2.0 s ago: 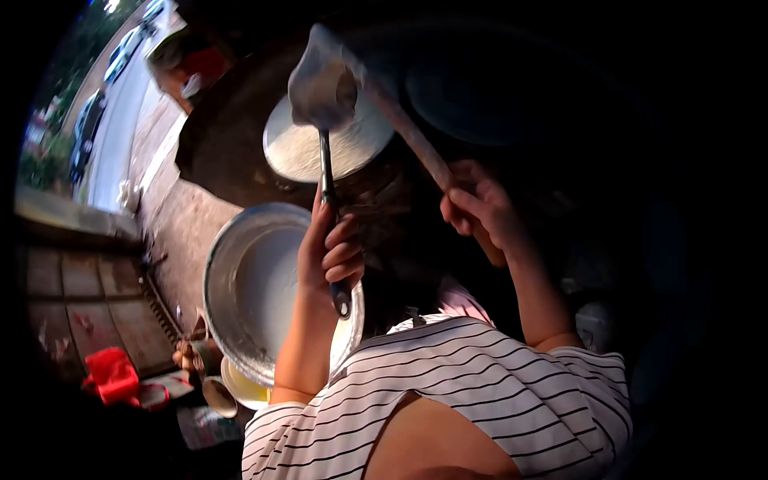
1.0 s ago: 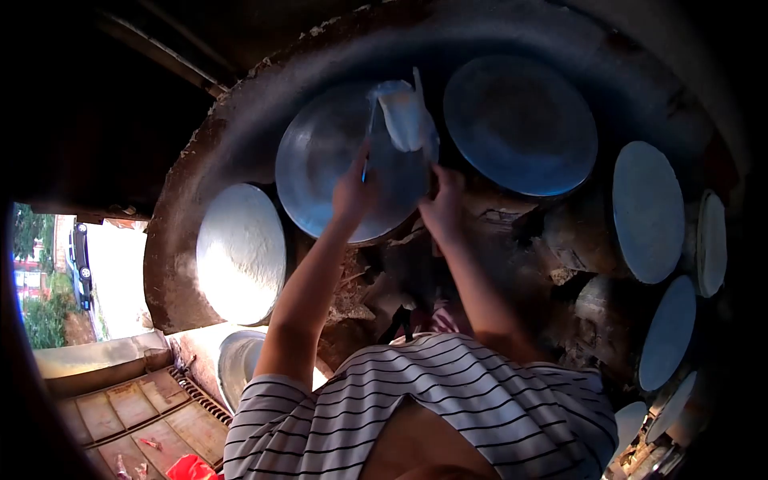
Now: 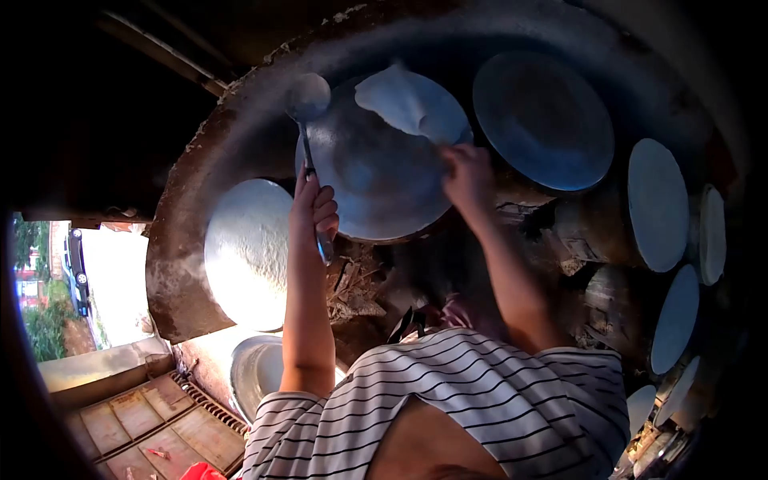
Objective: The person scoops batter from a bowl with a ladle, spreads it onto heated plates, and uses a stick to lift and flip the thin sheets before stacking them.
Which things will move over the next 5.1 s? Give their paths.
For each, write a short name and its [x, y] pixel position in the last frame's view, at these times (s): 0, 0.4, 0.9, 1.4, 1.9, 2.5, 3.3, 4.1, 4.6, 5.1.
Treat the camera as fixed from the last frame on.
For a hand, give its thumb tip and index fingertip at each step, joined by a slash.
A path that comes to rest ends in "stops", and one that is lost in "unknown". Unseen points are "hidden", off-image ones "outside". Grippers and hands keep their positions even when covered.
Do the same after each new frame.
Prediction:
metal ladle: [307, 156] [269, 185] [283, 182] [300, 198] [274, 213] [257, 233] [356, 266] [293, 306] [276, 351] [314, 302]
long flat wooden stick: [430, 130] [436, 116] [424, 91] [411, 118] [396, 149] [396, 148] [403, 139] [353, 255] [423, 253] [453, 182]
left hand: [313, 180]/[309, 160] [278, 215]/[272, 189] [302, 209]/[287, 187] [325, 214]/[296, 200] [302, 224]/[273, 216] [302, 253]/[268, 247] [394, 295]/[361, 281] [344, 342]/[300, 312] [323, 384]/[283, 355] [359, 348]/[319, 315]
right hand: [451, 174]/[448, 152] [459, 173]/[455, 152] [465, 132]/[452, 119] [436, 113]/[420, 107] [472, 169]/[452, 163] [433, 125]/[420, 130] [463, 120]/[446, 124] [370, 275]/[368, 262] [421, 264]/[422, 248] [465, 212]/[463, 197]

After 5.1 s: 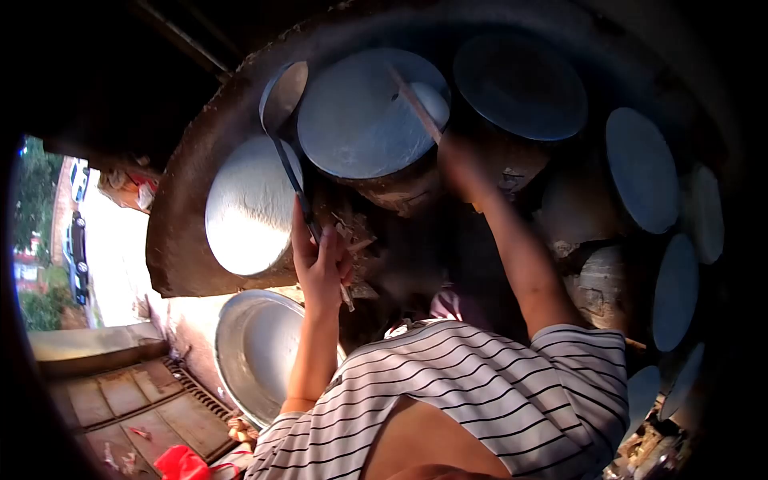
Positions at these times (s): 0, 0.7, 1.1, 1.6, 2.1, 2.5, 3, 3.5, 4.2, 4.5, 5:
metal ladle: [294, 180] [387, 91] [382, 101] [395, 137] [349, 120] [558, 75] [571, 76] [539, 56] [489, 37] [484, 38] [500, 31]
long flat wooden stick: [432, 130] [473, 122] [448, 118] [399, 130] [423, 158] [588, 135] [596, 115] [572, 89] [555, 67] [549, 64] [546, 70]
left hand: [328, 230]/[297, 199] [409, 127]/[385, 105] [384, 108]/[382, 101] [395, 139]/[395, 151] [332, 128]/[327, 147] [544, 71]/[539, 82] [569, 84]/[567, 81] [542, 71]/[537, 57] [495, 56]/[486, 39] [491, 59]/[479, 42] [514, 57]/[496, 39]
right hand: [443, 155]/[442, 145] [495, 163]/[490, 143] [479, 138]/[467, 126] [445, 165]/[439, 148] [457, 196]/[452, 182] [578, 176]/[588, 158] [581, 152]/[592, 138] [565, 128]/[568, 115] [561, 106]/[560, 91] [553, 103]/[550, 89] [565, 118]/[561, 100]

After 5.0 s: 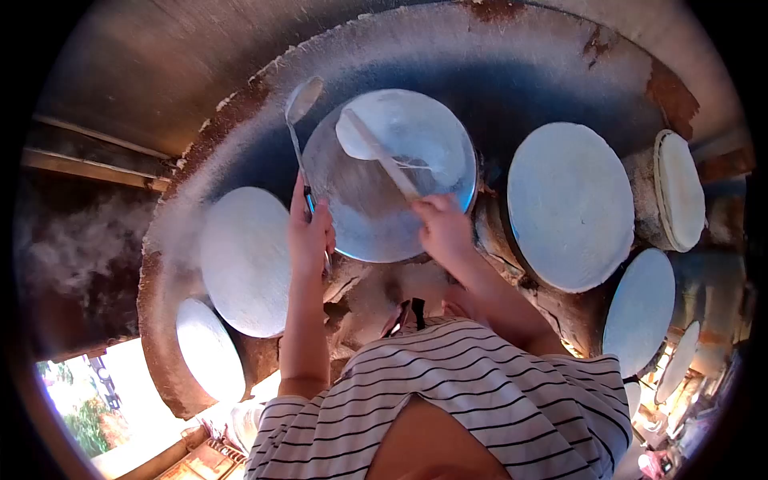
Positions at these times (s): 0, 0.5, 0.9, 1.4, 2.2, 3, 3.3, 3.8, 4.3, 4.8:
metal ladle: [301, 168] [293, 178] [309, 190] [290, 220] [280, 262] [352, 295] [382, 288] [233, 329] [230, 334] [265, 294]
long flat wooden stick: [391, 166] [377, 165] [418, 132] [400, 155] [372, 195] [419, 173] [424, 211] [335, 274] [388, 282] [453, 207]
left hand: [326, 203]/[303, 177] [319, 210]/[295, 188] [341, 219]/[312, 197] [328, 251]/[294, 234] [320, 289]/[286, 272] [386, 333]/[358, 311] [406, 341]/[386, 315] [282, 362]/[241, 337] [268, 368]/[234, 341] [306, 342]/[271, 311]
right hand: [430, 227]/[418, 205] [424, 202]/[409, 186] [459, 170]/[445, 155] [425, 173]/[412, 169] [436, 180]/[420, 181] [484, 178]/[465, 174] [500, 212]/[484, 208] [342, 291]/[345, 281] [387, 301]/[392, 284] [462, 252]/[463, 235]

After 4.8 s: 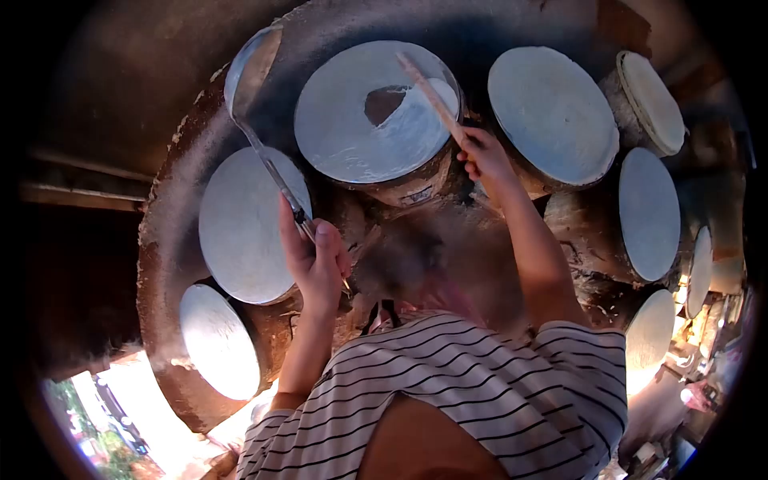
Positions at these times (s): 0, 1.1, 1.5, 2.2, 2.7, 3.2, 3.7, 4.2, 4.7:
metal ladle: [275, 174] [349, 92] [349, 101] [332, 85] [329, 124] [382, 161] [284, 279] hidden hidden
long flat wooden stick: [444, 115] [464, 78] [452, 97] [433, 103] [412, 99] [409, 155] [410, 251] [408, 337] [588, 130]
left hand: [321, 229]/[281, 198] [377, 138]/[348, 108] [378, 147]/[348, 117] [360, 122]/[330, 96] [339, 139]/[332, 125] [393, 158]/[389, 159] [278, 306]/[296, 336] [269, 436]/[269, 437] [287, 371]/[290, 368]
right hand: [462, 154]/[459, 142] [492, 119]/[483, 100] [478, 134]/[471, 115] [471, 127]/[457, 114] [468, 128]/[454, 117] [448, 200]/[441, 187] [457, 181]/[446, 165] [442, 350]/[431, 335] [586, 194]/[590, 185]

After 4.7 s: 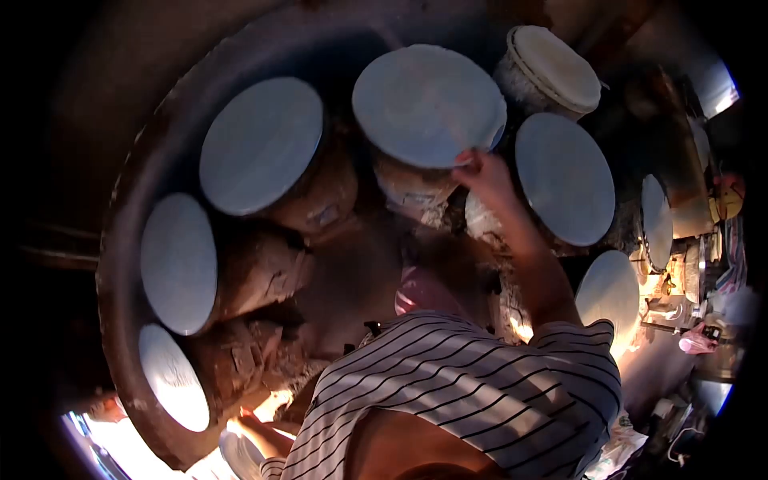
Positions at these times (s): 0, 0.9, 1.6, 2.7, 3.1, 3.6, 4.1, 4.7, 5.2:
long flat wooden stick: [442, 108] [512, 53] [519, 59] [592, 76] [716, 205] [673, 260] [670, 263] [674, 294] [643, 362]
thin round white sheet: [428, 106] [432, 120] [433, 100] [517, 110] [664, 165] [651, 221] stops
left hand: [234, 399]/[237, 396] [420, 52]/[425, 42] [433, 31]/[429, 31] [500, 12]/[497, 6] [710, 143]/[706, 137] [648, 209]/[656, 212] [638, 197]/[645, 196] [635, 217]/[641, 216] [620, 265]/[624, 251]
right hand: [455, 173]/[461, 162] [516, 94]/[527, 98] [513, 90]/[517, 83] [590, 155]/[594, 155] [700, 215]/[702, 216] [655, 263]/[658, 255] [652, 266]/[654, 259] [666, 294]/[666, 287] [618, 377]/[618, 376]

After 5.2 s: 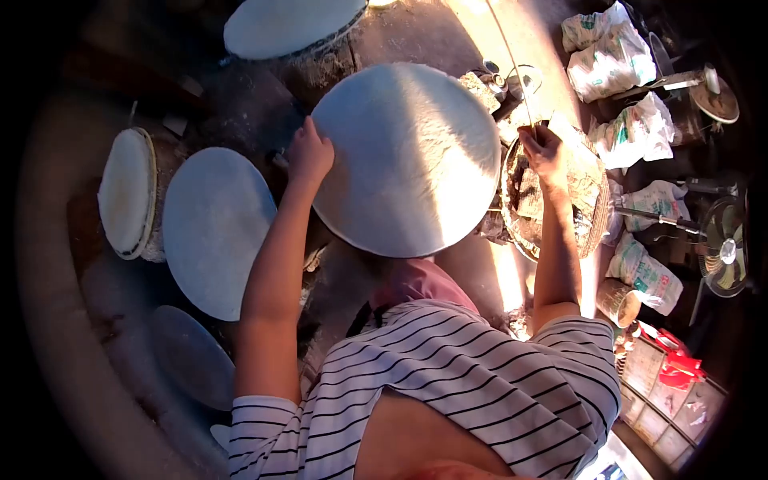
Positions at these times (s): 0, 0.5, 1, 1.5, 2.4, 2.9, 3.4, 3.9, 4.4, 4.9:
long flat wooden stick: [516, 72] [517, 66] [509, 63] [498, 64] [568, 47] [666, 48] outside outside [287, 219] [292, 449]
thin round white sheet: [404, 160] [401, 160] [401, 158] [404, 156] [471, 193] [351, 284] outside [288, 8] [245, 29] hidden
left hand: [321, 137]/[304, 118] [309, 126]/[305, 127] [308, 124]/[304, 124] [315, 125]/[310, 130] [402, 240]/[402, 239] [235, 296]/[233, 292] [149, 27]/[151, 20] [221, 95]/[219, 83] [249, 308]/[230, 297] [445, 460]/[446, 465]
right hand: [523, 137]/[522, 132] [533, 124]/[533, 128] [531, 124]/[530, 126] [523, 127]/[520, 127] [541, 103]/[557, 100] [587, 113]/[620, 124] outside [355, 13]/[345, 7] [338, 17]/[336, 14] [357, 423]/[361, 423]

